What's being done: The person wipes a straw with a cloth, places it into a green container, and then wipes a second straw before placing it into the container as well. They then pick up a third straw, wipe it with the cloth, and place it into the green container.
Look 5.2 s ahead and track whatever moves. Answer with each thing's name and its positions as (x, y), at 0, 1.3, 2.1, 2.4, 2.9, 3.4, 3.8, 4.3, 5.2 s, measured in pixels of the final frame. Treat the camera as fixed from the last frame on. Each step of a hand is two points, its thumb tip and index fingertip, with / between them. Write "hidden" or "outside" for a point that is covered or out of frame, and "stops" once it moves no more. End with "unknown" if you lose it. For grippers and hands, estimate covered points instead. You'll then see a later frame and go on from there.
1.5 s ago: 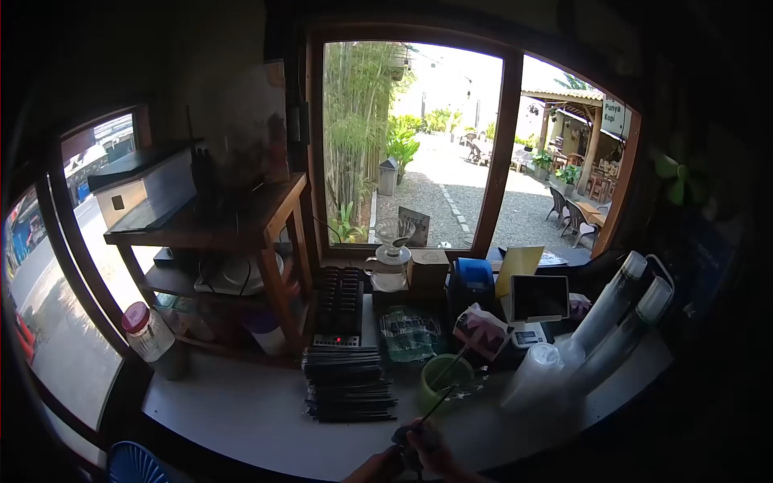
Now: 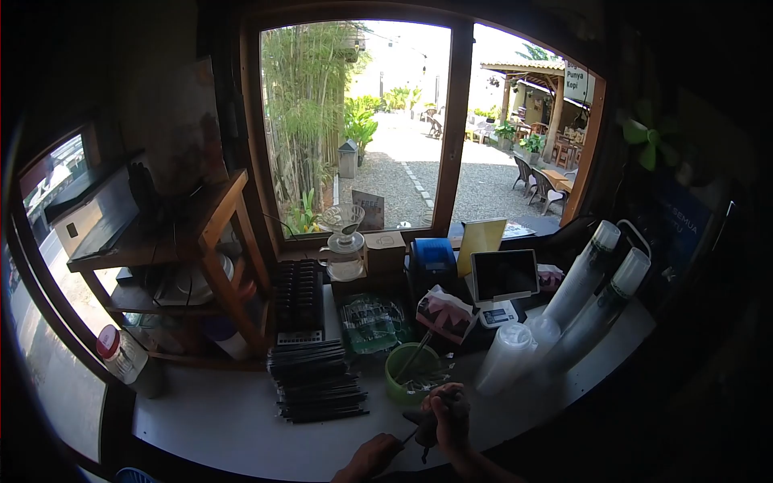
dark grey cloth: (435, 423) (409, 433) (422, 427) (424, 425) (425, 423) (425, 424) (424, 425) (404, 437) (377, 428)
wrapped black straw: (420, 429) (422, 353) hidden hidden hidden hidden hidden hidden hidden
wrapped black straw: hidden hidden hidden hidden hidden (334, 421) (329, 414) (397, 437) (372, 424)
bunch of wrapped black straws: (425, 379) (425, 379) (425, 359) (414, 366) (410, 361) stops
left hand: (400, 449)/(398, 446) (417, 382)/(418, 347) (438, 348)/(438, 329) (430, 353)/(431, 326) (364, 356)/(352, 343) (318, 429)/(312, 420) (313, 426)/(309, 425) (382, 446)/(380, 449) (370, 423)/(375, 425)
right hand: (434, 399)/(440, 393) (399, 426)/(401, 420) (418, 413)/(423, 409) (417, 411)/(424, 408) (421, 409)/(427, 407) (422, 408)/(427, 406) (429, 411)/(431, 406) (414, 425)/(404, 418) (371, 425)/(369, 417)

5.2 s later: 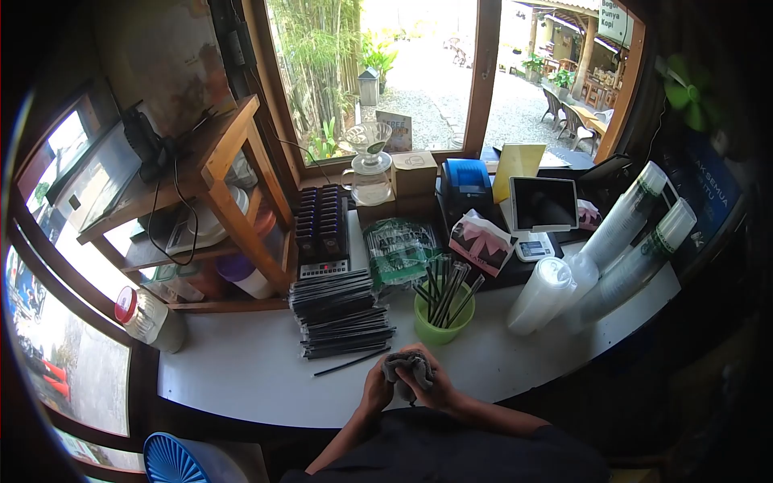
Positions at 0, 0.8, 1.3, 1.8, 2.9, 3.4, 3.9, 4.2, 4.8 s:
dark grey cloth: (407, 373) (402, 369) (402, 372) (397, 369) (415, 370) (411, 367) (388, 374) (372, 383) (370, 403)
wrapped black straw: (401, 366) (403, 363) (403, 364) (390, 352) (415, 361) (410, 357) (387, 367) (366, 378) (350, 398)
left hand: (398, 364)/(403, 366) (405, 356)/(405, 357) (360, 340)/(400, 333) (401, 363)/(397, 351) (401, 361)/(408, 369) (399, 358)/(406, 370) (353, 360)/(378, 350) (328, 370)/(357, 354) (338, 400)/(329, 394)
right hand: (400, 369)/(399, 360) (393, 369)/(392, 356) (392, 379)/(392, 365) (389, 371)/(386, 364) (407, 361)/(409, 352) (402, 356)/(404, 349) (375, 372)/(376, 364) (358, 383)/(361, 377) (357, 404)/(360, 400)

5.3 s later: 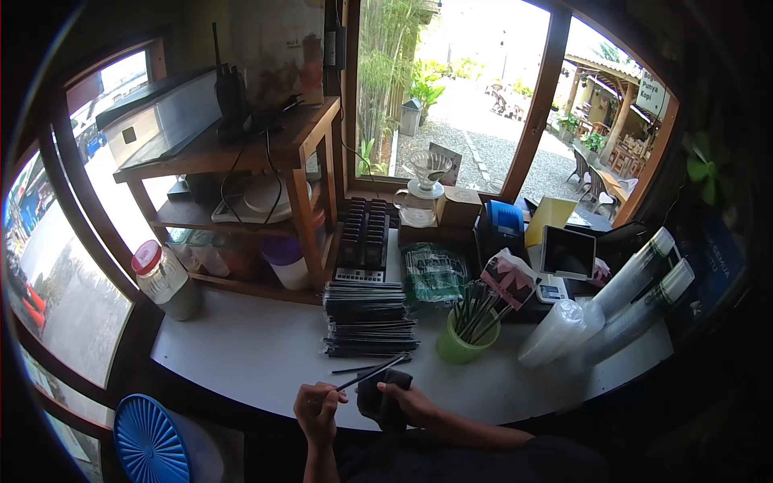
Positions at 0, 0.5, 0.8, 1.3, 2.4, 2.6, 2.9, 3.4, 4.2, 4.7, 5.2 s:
dark grey cloth: (383, 396) (415, 379) (428, 369) (430, 369) (440, 380) (451, 377) (439, 390) (440, 397) (456, 377) (451, 378) (440, 378)
wrapped black straw: (368, 374) (422, 355) (431, 351) (432, 357) (435, 375) (436, 380) (446, 373) (441, 380) (480, 308) hidden hidden
wrapped black straw: (366, 368) (366, 368) (366, 368) (366, 368) (366, 368) (366, 368) (366, 368) (366, 368) (366, 368) (366, 368) (384, 353)
left hand: (334, 391)/(329, 391) (397, 380)/(398, 388) (412, 369)/(416, 372) (416, 371)/(417, 381) (421, 381)/(421, 391) (420, 381)/(421, 391) (427, 396)/(429, 392) (449, 366)/(455, 362) (476, 298)/(477, 292) (390, 343)/(384, 336) (369, 367)/(365, 361)
right hand: (379, 380)/(372, 386) (410, 361)/(407, 358) (425, 354)/(423, 348) (426, 357)/(424, 354) (436, 369)/(434, 366) (447, 364)/(445, 360) (438, 376)/(434, 374) (431, 391)/(429, 391) (460, 365)/(456, 364) (454, 370)/(455, 364) (441, 365)/(441, 365)

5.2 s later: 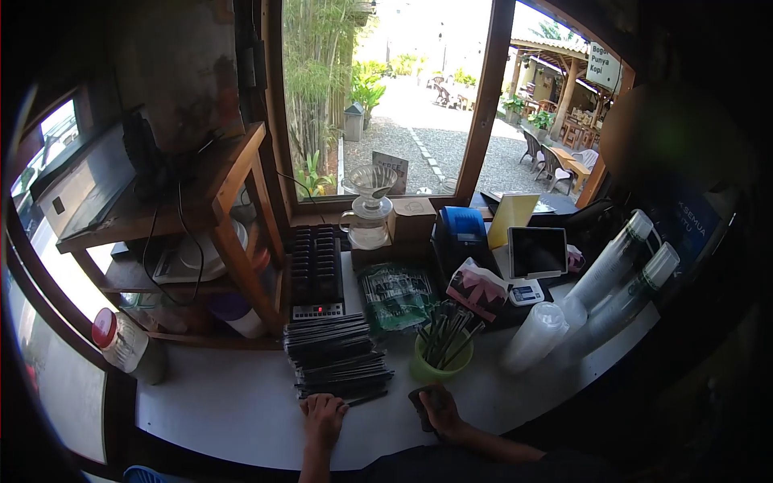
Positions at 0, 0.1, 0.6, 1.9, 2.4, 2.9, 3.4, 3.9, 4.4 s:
dark grey cloth: (423, 407) (422, 408) (415, 412) (476, 426) (494, 413) (485, 409) (478, 399) (482, 383) (472, 385)
wrapped black straw: (356, 401) (352, 406) (376, 455) (525, 437) (552, 444) (521, 434) (498, 424) (457, 416) (443, 401)
left hand: (347, 409)/(341, 403) (345, 408)/(341, 404) (360, 425)/(357, 423) (440, 435)/(443, 440) (445, 425)/(445, 439) (439, 417)/(438, 434) (438, 409)/(437, 425) (437, 404)/(439, 420) (423, 396)/(428, 412)
right hand: (421, 395)/(421, 393) (421, 396)/(421, 395) (432, 400)/(419, 397) (476, 409)/(472, 399) (502, 391)/(495, 386) (494, 384)/(487, 381) (478, 375)/(482, 371) (486, 359)/(485, 355) (479, 360)/(477, 358)

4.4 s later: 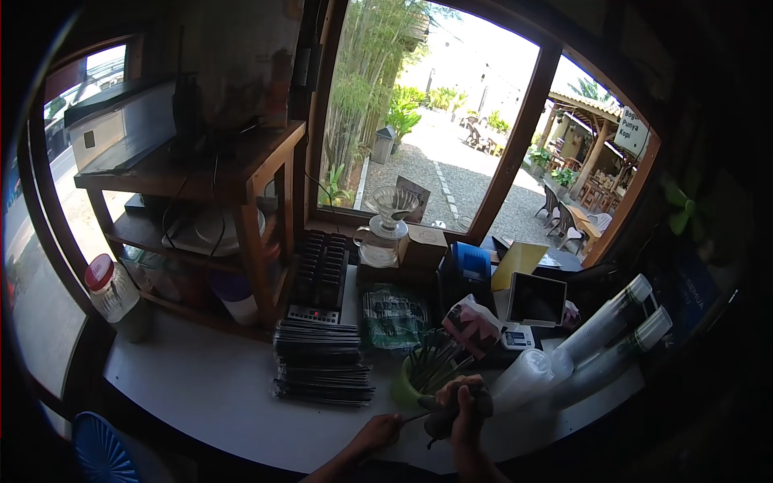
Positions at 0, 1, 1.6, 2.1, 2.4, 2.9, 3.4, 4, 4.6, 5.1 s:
dark grey cloth: (452, 412) (442, 419) (418, 430) (404, 432) (398, 436) (410, 440) (402, 437) (404, 435) (411, 432) (413, 429)
wrapped black straw: (425, 415) (421, 419) (410, 429) (403, 426) (404, 399) hidden hidden hidden hidden hidden
wrapped black straw: hidden hidden hidden hidden hidden hidden hidden (332, 411) (332, 399) (335, 393)
left hand: (399, 417)/(401, 433) (400, 419)/(402, 433) (397, 424)/(402, 426) (413, 426)/(411, 417) (397, 403)/(393, 397) (384, 390)/(381, 373) (314, 411)/(310, 402) (311, 407)/(310, 403) (305, 401)/(307, 401) (313, 401)/(314, 394)
right hand: (463, 388)/(462, 386) (440, 406)/(440, 400) (402, 427)/(406, 417) (394, 428)/(394, 424) (389, 433)/(391, 429) (403, 430)/(405, 431) (391, 429)/(397, 428) (395, 426)/(401, 424) (402, 421)/(406, 421) (404, 418)/(408, 418)

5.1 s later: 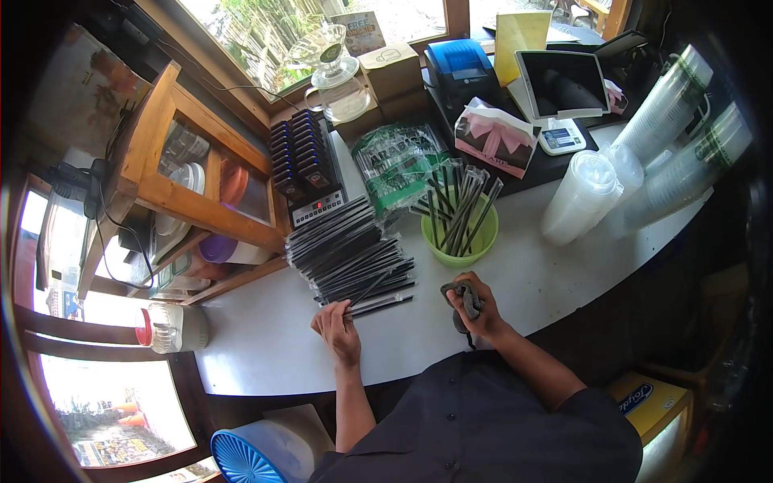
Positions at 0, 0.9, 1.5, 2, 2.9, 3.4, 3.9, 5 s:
dark grey cloth: (465, 303) (464, 309) (449, 308) (443, 304) (456, 307) (464, 302) (475, 301) (434, 324)
wrapped black straw: (368, 289) (441, 308) (439, 308) (436, 304) (448, 297) (465, 274) (469, 281) (414, 319)
left hand: (349, 310)/(346, 302) (430, 317)/(432, 320) (436, 315)/(437, 320) (445, 303)/(443, 296) (440, 298)/(447, 306) (432, 304)/(439, 310) (435, 303)/(443, 318) (421, 319)/(414, 310)
right hand: (450, 294)/(456, 290) (456, 307)/(447, 278) (432, 309)/(426, 291) (430, 310)/(425, 285) (445, 293)/(442, 283) (460, 281)/(456, 272) (476, 277)/(467, 266) (420, 320)/(413, 317)

